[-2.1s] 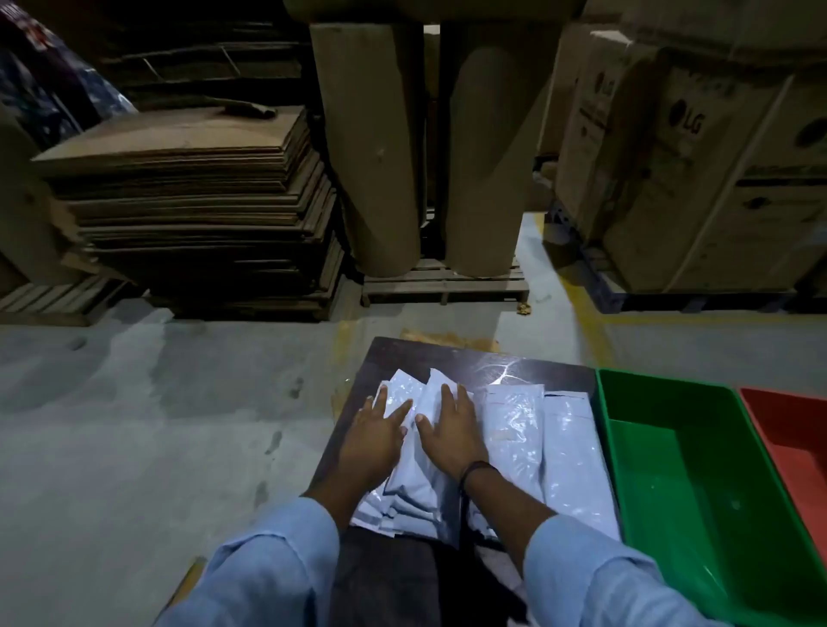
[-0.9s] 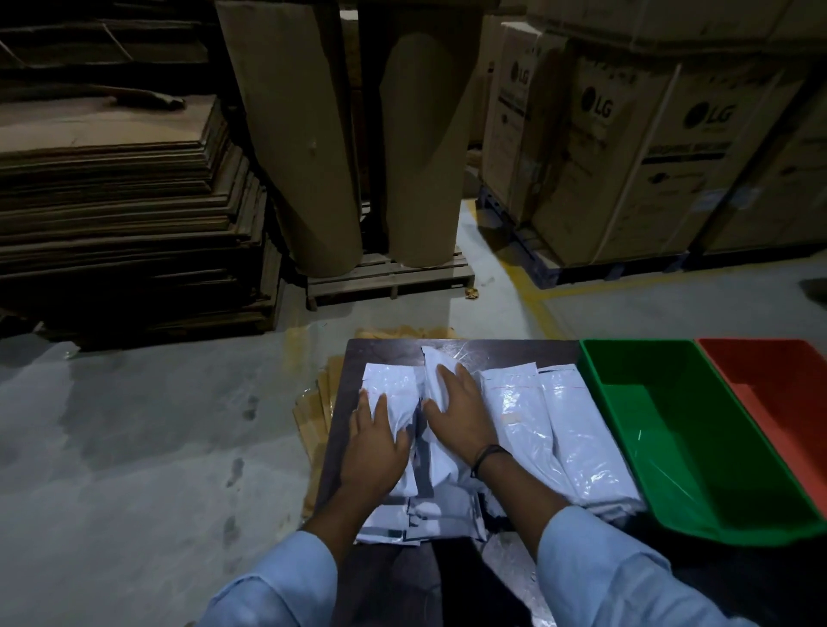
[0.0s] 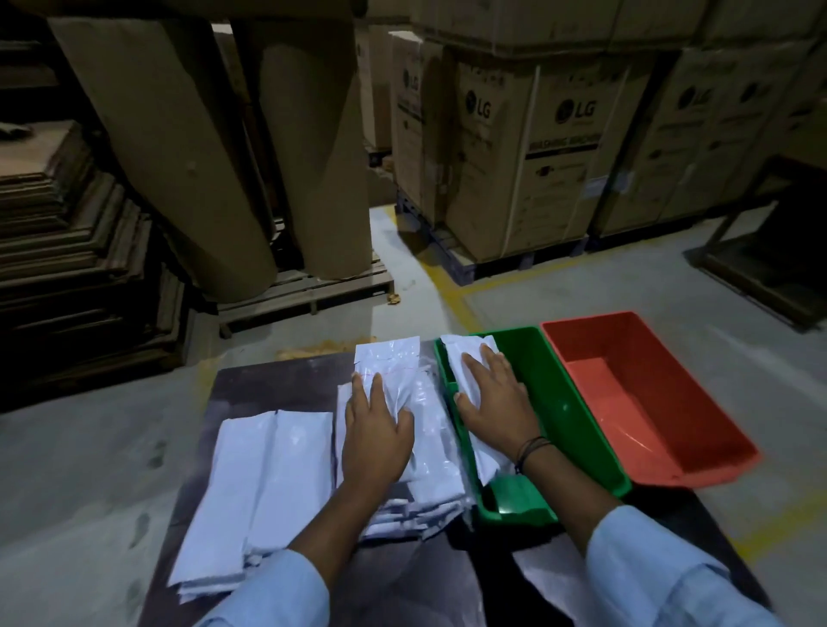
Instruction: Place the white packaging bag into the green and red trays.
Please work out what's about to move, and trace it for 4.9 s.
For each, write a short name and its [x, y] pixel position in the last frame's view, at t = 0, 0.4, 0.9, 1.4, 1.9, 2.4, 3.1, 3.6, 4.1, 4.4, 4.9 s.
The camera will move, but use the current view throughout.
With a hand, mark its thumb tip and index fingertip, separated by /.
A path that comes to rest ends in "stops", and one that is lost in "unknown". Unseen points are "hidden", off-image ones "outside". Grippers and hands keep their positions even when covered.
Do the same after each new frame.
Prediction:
white packaging bag: [481, 407] [534, 425] [533, 433] stops
white packaging bag: [388, 407] [460, 408] [460, 412] [505, 412] [497, 439] [494, 444] [496, 451] stops
left hand: [407, 404]/[379, 372] [473, 405]/[436, 376] [470, 411]/[438, 377] [521, 417]/[486, 383] [521, 434]/[483, 408] [513, 440]/[482, 417] [444, 418]/[434, 394] [282, 448]/[273, 426] [261, 476]/[244, 448] [256, 478]/[233, 448] [250, 478]/[227, 454]
right hand: [464, 394]/[472, 355] [515, 420]/[510, 383] [511, 428]/[513, 401] [571, 408]/[559, 375] [576, 411]/[559, 373] [575, 413]/[557, 374] [486, 425]/[478, 390] [349, 450]/[343, 416] [266, 474]/[288, 432] [263, 473]/[290, 432] [263, 486]/[286, 437]

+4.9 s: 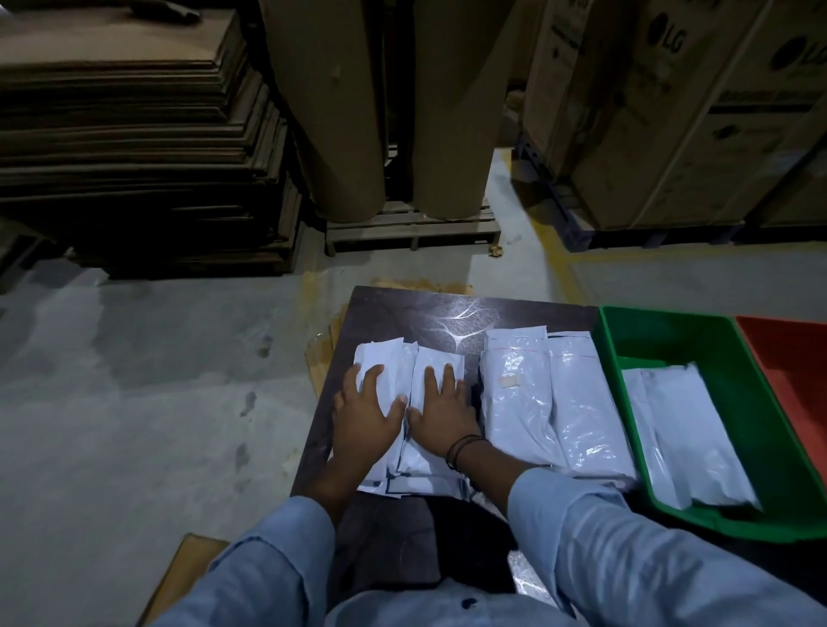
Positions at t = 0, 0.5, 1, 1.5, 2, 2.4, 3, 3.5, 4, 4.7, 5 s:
white packaging bag: [434, 411] [440, 415] [437, 407] [462, 343] [631, 351] [820, 392] [814, 431] stops
white packaging bag: [373, 407] [372, 411] [367, 409] [375, 365] [555, 357] [766, 391] outside outside [825, 455] [798, 443] [802, 444]
left hand: [400, 397]/[378, 369] [400, 399]/[379, 371] [401, 394]/[377, 366] [420, 349]/[394, 320] [590, 344]/[563, 311] [801, 379]/[771, 343] outside outside outside/[797, 386] [792, 451]/[786, 398] [799, 453]/[784, 395]
right hand: [410, 407]/[432, 367] [423, 409]/[436, 368] [421, 402]/[434, 361] [451, 337]/[464, 299] [627, 345]/[637, 304] outside outside/[817, 396] outside outside outside outside

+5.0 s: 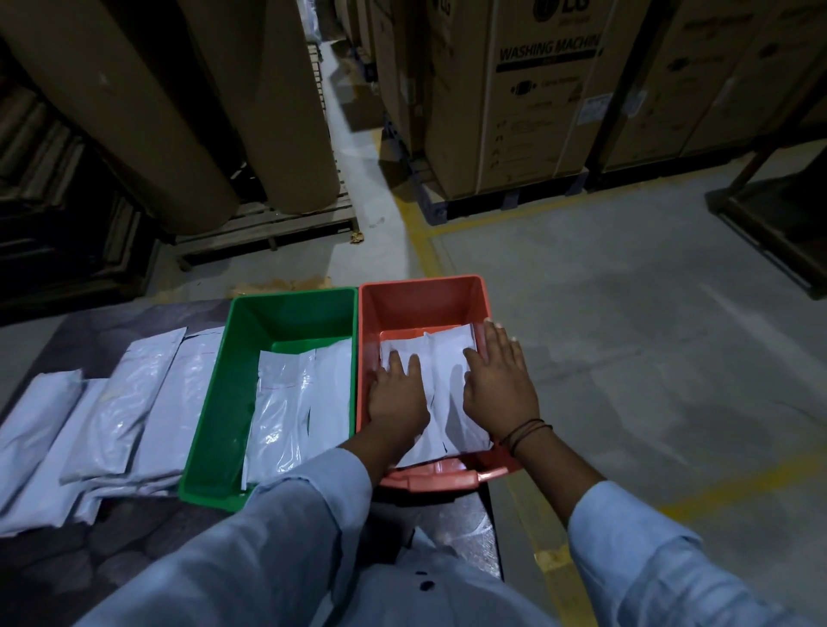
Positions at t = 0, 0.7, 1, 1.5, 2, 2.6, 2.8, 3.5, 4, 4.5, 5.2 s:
white packaging bag: [56, 455] [56, 455] [56, 455] [56, 455] [56, 455] [62, 452] [69, 453] outside [127, 407] [280, 405] [312, 407]
white packaging bag: [34, 433] [34, 433] [34, 433] [34, 433] [32, 438] outside outside outside [43, 404] [119, 391] [179, 387]
left hand: [417, 407]/[410, 354] [291, 378]/[280, 347] [160, 395]/[154, 368] [7, 432]/outside [32, 438]/[12, 401] outside outside outside [44, 403]/[30, 361] [127, 392]/[114, 349] [192, 386]/[174, 344]
right hand: [478, 385]/[473, 360] [340, 368]/[342, 336] [213, 388]/[218, 352] [43, 428]/[48, 393] [36, 434]/[48, 406] [14, 450]/[61, 400] [30, 459]/[66, 407] outside [116, 401]/[127, 350] [264, 399]/[278, 353] [293, 398]/[315, 370]

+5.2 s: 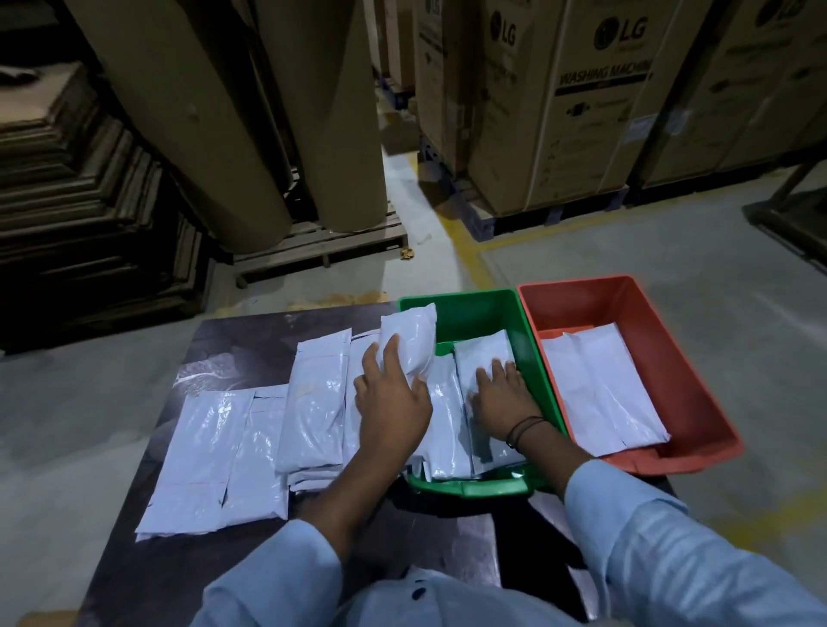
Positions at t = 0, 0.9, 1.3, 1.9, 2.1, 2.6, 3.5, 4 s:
white packaging bag: [404, 376] [449, 408] stops
white packaging bag: [258, 455] [258, 455] [258, 455] [258, 455] [258, 455] [258, 455] [251, 449] [218, 428]
white packaging bag: [194, 463] [194, 463] [194, 463] [194, 463] [194, 463] [194, 463] [183, 458] [152, 447]
left hand: [418, 375]/[393, 337] [458, 416]/[454, 374] [470, 413]/[453, 374] [403, 372]/[407, 334] [315, 367]/[324, 337] [227, 442]/[209, 417] [191, 441]/[169, 417] [161, 427]/[133, 408]
right hand: [474, 393]/[483, 366] [520, 397]/[518, 376] [518, 404]/[515, 379] [437, 371]/[434, 343] [388, 371]/[382, 342] [239, 415]/[238, 387] [224, 459]/[249, 412] [202, 441]/[211, 386]

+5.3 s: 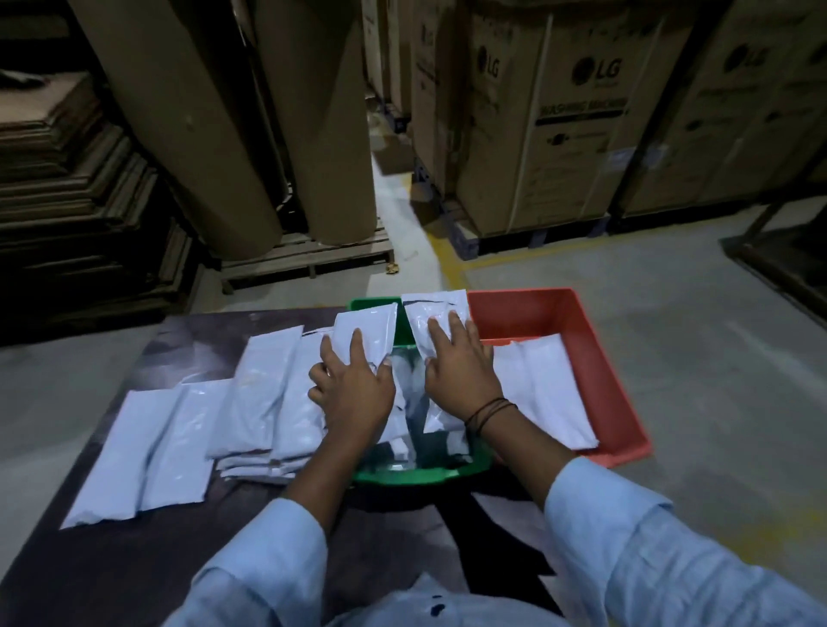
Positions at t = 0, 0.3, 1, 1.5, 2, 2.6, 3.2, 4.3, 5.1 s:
white packaging bag: [442, 362] [544, 374] [552, 386] [558, 384] stops
white packaging bag: [368, 381] [453, 379] [481, 375] [523, 387] [518, 386] [519, 395] stops
left hand: [388, 358]/[358, 333] [471, 359]/[439, 334] [499, 357]/[466, 334] [553, 375]/[522, 340] [524, 407]/[516, 367] [523, 417]/[517, 385] [513, 408]/[518, 381] [134, 457]/[144, 434] [127, 462]/[118, 440]
right hand: [437, 359]/[440, 317] [537, 375]/[538, 332] [549, 406]/[549, 375] [594, 373]/[584, 363] [592, 388]/[585, 378] [589, 390]/[580, 373] [567, 382]/[561, 365] [203, 424]/[201, 403] [152, 452]/[171, 416]

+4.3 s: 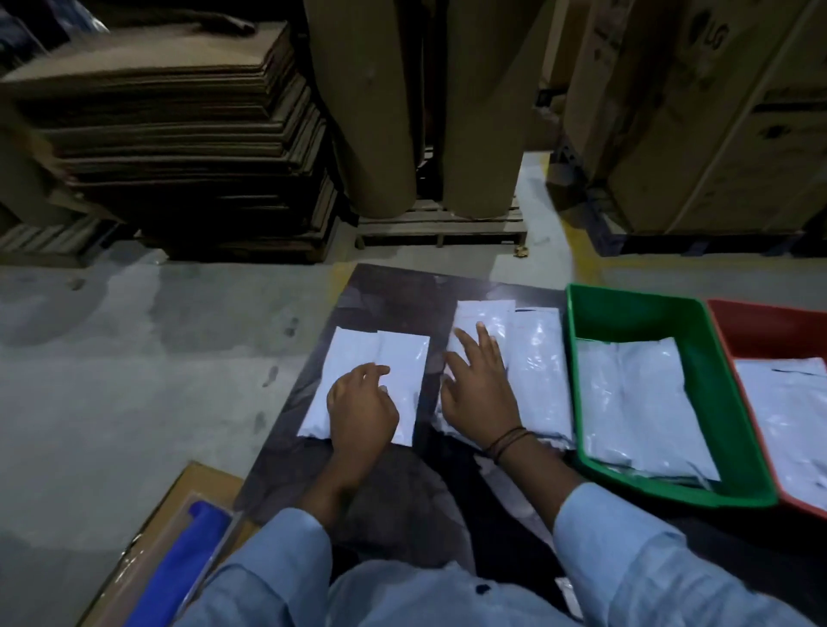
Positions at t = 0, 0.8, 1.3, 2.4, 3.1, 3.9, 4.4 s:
white packaging bag: [399, 387] [392, 381] [391, 408] [413, 363] [564, 365] [659, 406] [663, 402]
white packaging bag: [339, 383] [345, 383] [327, 388] [343, 350] [469, 334] [592, 380] [615, 386]
left hand: [378, 392]/[384, 373] [350, 393]/[338, 370] [349, 394]/[327, 371] [357, 362]/[338, 328] [500, 349]/[479, 309] [643, 389]/[614, 350] [659, 388]/[628, 348]
right hand: [452, 379]/[446, 358] [368, 388]/[380, 359] [369, 418]/[382, 389] [399, 360]/[399, 320] [562, 347]/[563, 316] [659, 407]/[661, 381] [660, 394]/[663, 370]

